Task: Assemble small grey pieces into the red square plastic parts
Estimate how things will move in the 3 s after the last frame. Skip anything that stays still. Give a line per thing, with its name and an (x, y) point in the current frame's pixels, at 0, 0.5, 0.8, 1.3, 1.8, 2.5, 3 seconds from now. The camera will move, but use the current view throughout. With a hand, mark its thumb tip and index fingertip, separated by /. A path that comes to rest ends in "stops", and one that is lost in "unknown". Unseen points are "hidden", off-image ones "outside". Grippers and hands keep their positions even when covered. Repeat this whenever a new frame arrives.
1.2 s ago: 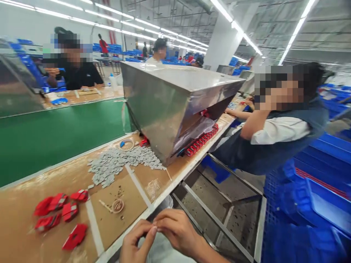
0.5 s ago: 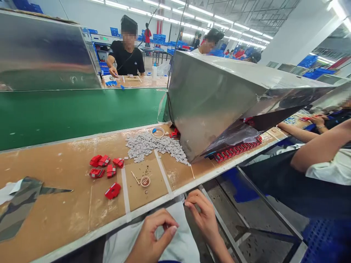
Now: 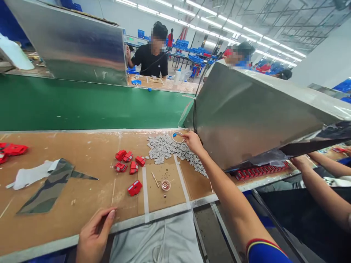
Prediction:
red square plastic part: (135, 188) (135, 188) (136, 188) (146, 204) (157, 206) stops
thin wooden applicator stick: (182, 134) (185, 134) (193, 178) (184, 185) (171, 181) (174, 182) (170, 196)
left hand: (114, 212)/(115, 211) (125, 204)/(125, 198) (138, 189)/(136, 181) (152, 205)/(148, 198) (165, 210)/(160, 201) (162, 208)/(161, 201) (163, 208)/(161, 202)
right hand: (185, 137)/(182, 138) (188, 137)/(183, 136) (198, 178)/(193, 177) (187, 188)/(183, 183) (173, 182)/(169, 183) (178, 179)/(177, 183) (175, 197)/(175, 200)

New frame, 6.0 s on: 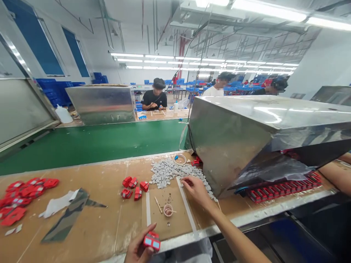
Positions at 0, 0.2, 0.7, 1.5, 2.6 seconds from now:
red square plastic part: (152, 241) (158, 243) (174, 255) (171, 257) outside
small grey plastic piece: (182, 180) (197, 201) (193, 247) (176, 251) outside
left hand: (149, 245)/(154, 223) (160, 254)/(162, 229) outside/(176, 245) (174, 262)/(174, 244) outside/(184, 259)
right hand: (183, 179)/(181, 182) (196, 202)/(193, 196) (194, 246)/(194, 249) (177, 250)/(179, 259) outside

